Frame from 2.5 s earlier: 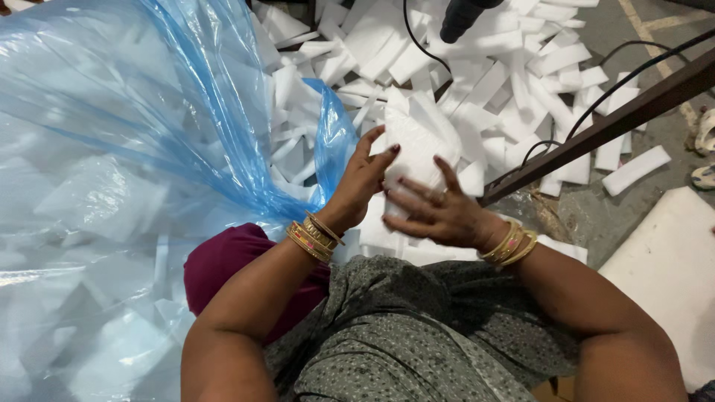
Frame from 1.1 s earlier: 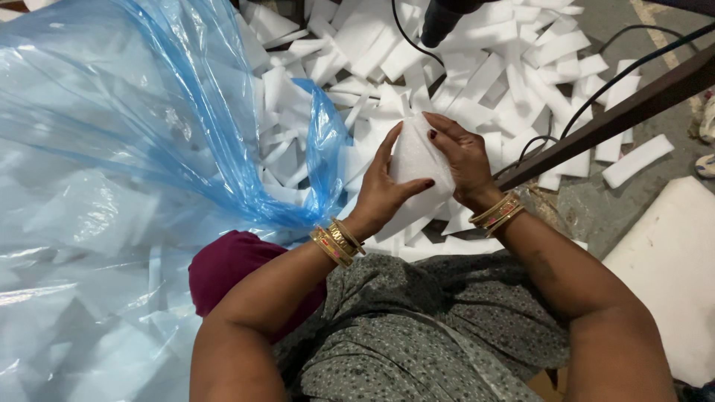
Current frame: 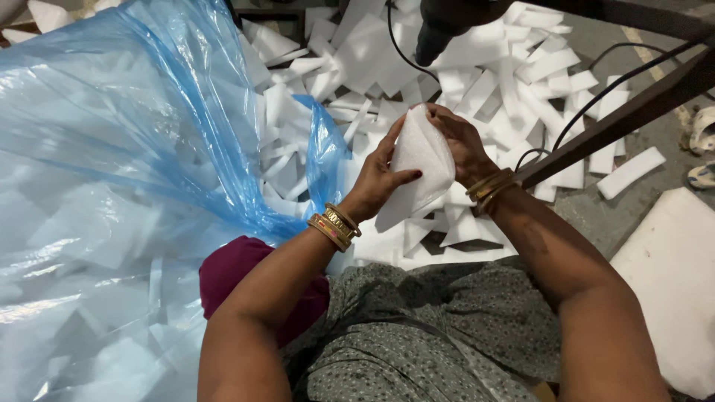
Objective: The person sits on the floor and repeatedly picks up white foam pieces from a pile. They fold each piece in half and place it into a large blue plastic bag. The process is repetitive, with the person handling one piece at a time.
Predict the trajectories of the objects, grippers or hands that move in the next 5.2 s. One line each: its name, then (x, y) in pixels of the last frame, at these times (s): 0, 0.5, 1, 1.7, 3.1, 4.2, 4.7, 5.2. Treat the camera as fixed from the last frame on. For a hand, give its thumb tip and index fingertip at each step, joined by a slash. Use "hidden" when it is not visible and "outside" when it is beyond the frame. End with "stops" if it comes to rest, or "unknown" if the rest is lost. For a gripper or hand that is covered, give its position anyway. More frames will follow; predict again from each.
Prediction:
folded white foam corner piece: (420, 162) (413, 94) (421, 157) (440, 219) (423, 213) hidden hidden hidden
left hand: (420, 178)/(403, 117) (415, 99)/(394, 37) (425, 166)/(409, 103) (441, 220)/(437, 171) (440, 221)/(422, 154) (270, 115)/(258, 107) (284, 205)/(278, 189) (284, 199)/(280, 196)
right hand: (433, 112)/(415, 108) (423, 32)/(406, 29) (434, 111)/(413, 93) (473, 167)/(443, 139) (445, 180)/(430, 148) (421, 213)/(421, 200) (382, 240)/(375, 195) (382, 227)/(385, 200)

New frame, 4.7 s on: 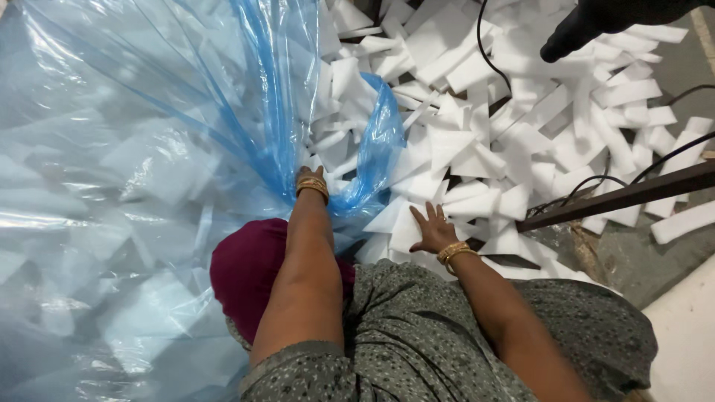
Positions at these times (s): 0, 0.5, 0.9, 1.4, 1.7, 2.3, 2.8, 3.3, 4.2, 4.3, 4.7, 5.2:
white foam triangle: hidden hidden hidden (384, 177) (388, 168) (404, 183) (406, 186) (408, 183) (407, 219) (407, 218) (398, 212) (395, 191)
white rectangular foam strip: hidden hidden hidden hidden hidden (573, 317) (573, 317) (573, 317) (568, 320) (561, 332) (485, 251) (455, 249)
left hand: (322, 193)/(321, 176) (324, 187)/(321, 183) (352, 171)/(349, 166) (360, 179)/(358, 163) (368, 172)/(368, 151) (382, 181)/(382, 160) (387, 182)/(384, 160) (388, 180)/(388, 158) (390, 210)/(400, 189) (390, 210)/(397, 191) (382, 206)/(389, 187) (379, 186)/(379, 165)
right hand: (410, 252)/(414, 207) (413, 240)/(422, 215) (468, 187)/(473, 181) (470, 191)/(482, 171) (454, 202)/(459, 187) (477, 235)/(470, 235) (469, 287)/(478, 301) (471, 263)/(467, 253) (518, 310)/(538, 297) (522, 306)/(533, 293) (480, 262)/(480, 261) (457, 237)/(459, 237)

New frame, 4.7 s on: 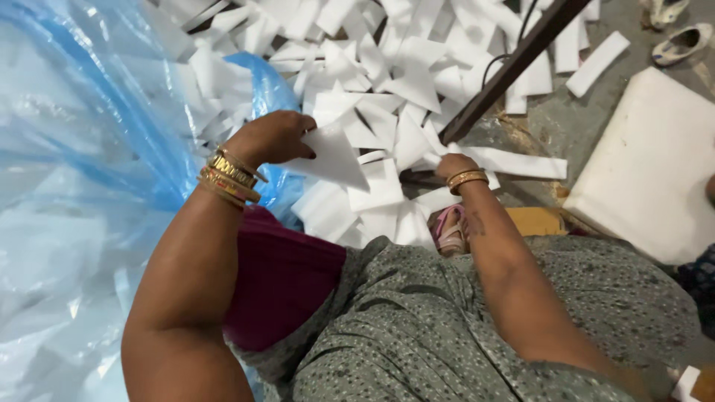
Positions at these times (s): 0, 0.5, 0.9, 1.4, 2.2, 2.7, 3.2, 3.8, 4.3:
white foam triangle: (330, 156) (316, 138) (317, 86) (328, 94) (337, 101) (329, 95) (337, 103) (364, 96) (412, 21)
white rectangular foam strip: (438, 154) (406, 165) (346, 154) (301, 155) (250, 142) (271, 147) (285, 140) (319, 127) (380, 39)
left hand: (310, 158)/(310, 137) (296, 140)/(289, 119) (290, 92)/(282, 84) (304, 105)/(301, 92) (244, 71)/(238, 54) (270, 79)/(280, 61) (285, 77)/(290, 47) (312, 65)/(324, 36) outside
right hand: (443, 167)/(444, 166) (409, 155)/(412, 154) (364, 121)/(362, 110) (351, 111)/(342, 92) (357, 99)/(347, 80) (353, 102)/(356, 96) (366, 115)/(350, 74) (383, 100)/(372, 53) (430, 15)/outside

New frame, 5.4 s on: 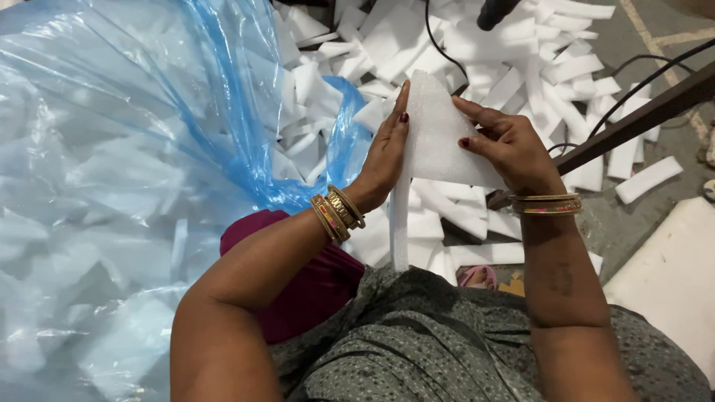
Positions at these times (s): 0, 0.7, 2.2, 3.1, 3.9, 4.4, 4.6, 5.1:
white foam triangle: (445, 143) (417, 151) (356, 162) (353, 164) (372, 173) (378, 175) (375, 175) (352, 176)
white rectangular foam strip: (403, 173) (378, 181) (332, 118) (327, 130) (352, 136) (360, 143) (355, 143) (340, 136)
white foam triangle: hidden hidden hidden hidden hidden (501, 253) (482, 221) (430, 150)
white foam square: hidden hidden hidden (436, 192) (569, 253) stops
left hand: (405, 122)/(407, 82) (374, 87)/(387, 54) (346, 72)/(344, 70) (341, 77)/(344, 76) (382, 84)/(381, 82) (395, 89)/(394, 85) (388, 87)/(389, 82) (365, 91)/(362, 95)
right hand: (459, 144)/(455, 103) (432, 156)/(425, 109) (425, 230)/(421, 210) (455, 195)/(454, 186) (482, 283)/(501, 273) (480, 259)/(496, 254) (485, 214)/(490, 218) (479, 172)/(464, 152)

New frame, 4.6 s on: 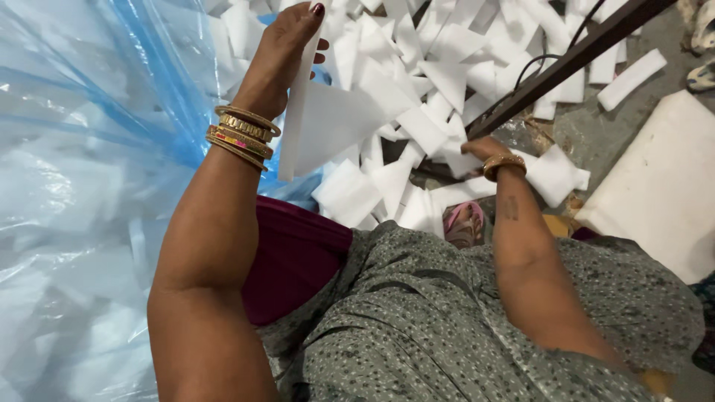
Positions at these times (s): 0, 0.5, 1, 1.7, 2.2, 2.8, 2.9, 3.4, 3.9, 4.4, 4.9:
white foam triangle: (328, 125) (306, 132) (342, 133) (367, 139) (409, 135) (456, 58) (459, 53) (473, 105) (448, 148) (436, 154) (430, 161)
white rectangular foam strip: (297, 92) (281, 87) (318, 91) (340, 99) (376, 103) (418, 20) (421, 11) (427, 70) (406, 115) (398, 125) (397, 130)
white foam triangle: (460, 154) (389, 86) (354, 70) (370, 67) (408, 70) outside outside (471, 24) (448, 72) (435, 80) (441, 91)
left hand: (316, 13)/(322, 8) (294, 25)/(297, 33) (318, 35)/(311, 3) (332, 46)/(335, 17) (362, 44)/(366, 22) outside outside outside (401, 50)/(396, 3) (395, 65)/(390, 10) (406, 72)/(402, 21)
right hand: (463, 146)/(468, 150) (446, 101)/(427, 81) (367, 92)/(356, 50) (390, 77)/(381, 38) (422, 69)/(409, 36) outside outside (496, 14)/outside (470, 60)/(449, 17) (452, 62)/(434, 16) (443, 66)/(429, 9)

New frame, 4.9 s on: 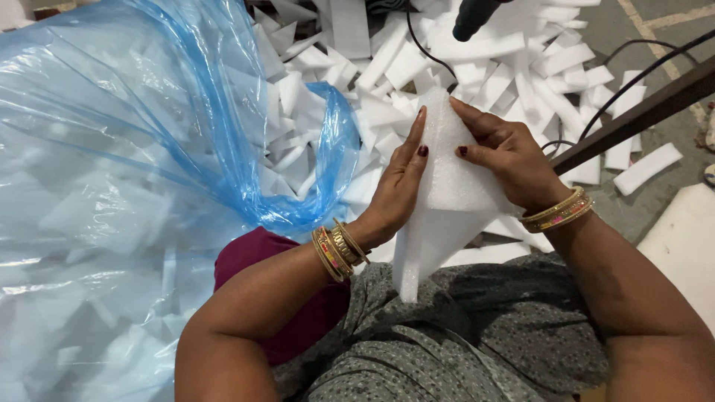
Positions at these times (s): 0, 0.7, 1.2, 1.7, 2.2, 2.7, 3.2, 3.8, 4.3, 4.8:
white foam triangle: (442, 234) (442, 217) (432, 147) (395, 189) (402, 181) (429, 195) (429, 185) (449, 185) (457, 155) (428, 90)
white rectangular foam strip: (413, 203) (409, 196) (431, 207) (455, 173) (449, 165) (465, 184) (469, 182) (486, 178) (491, 156) (468, 88)
white foam triangle: (456, 173) (460, 160) (463, 123) (432, 127) (434, 130) (445, 145) (452, 137) (467, 134) (476, 115) (444, 34)
left hand: (425, 154)/(424, 111) (433, 176)/(422, 127) (403, 173)/(422, 160) (394, 171)/(407, 172) (395, 180)/(370, 123) (422, 191)/(411, 125) (429, 179)/(404, 113) (449, 173)/(431, 113) (453, 150)/(444, 85) (426, 75)/(407, 7)
right hand: (458, 154)/(449, 104) (462, 136)/(460, 96) (473, 153)/(472, 98) (494, 143)/(495, 88) (471, 135)/(468, 88) (459, 130)/(440, 121) (465, 119)/(447, 106) (475, 114)/(462, 100) (478, 83)/(458, 84) (440, 6)/(427, 7)

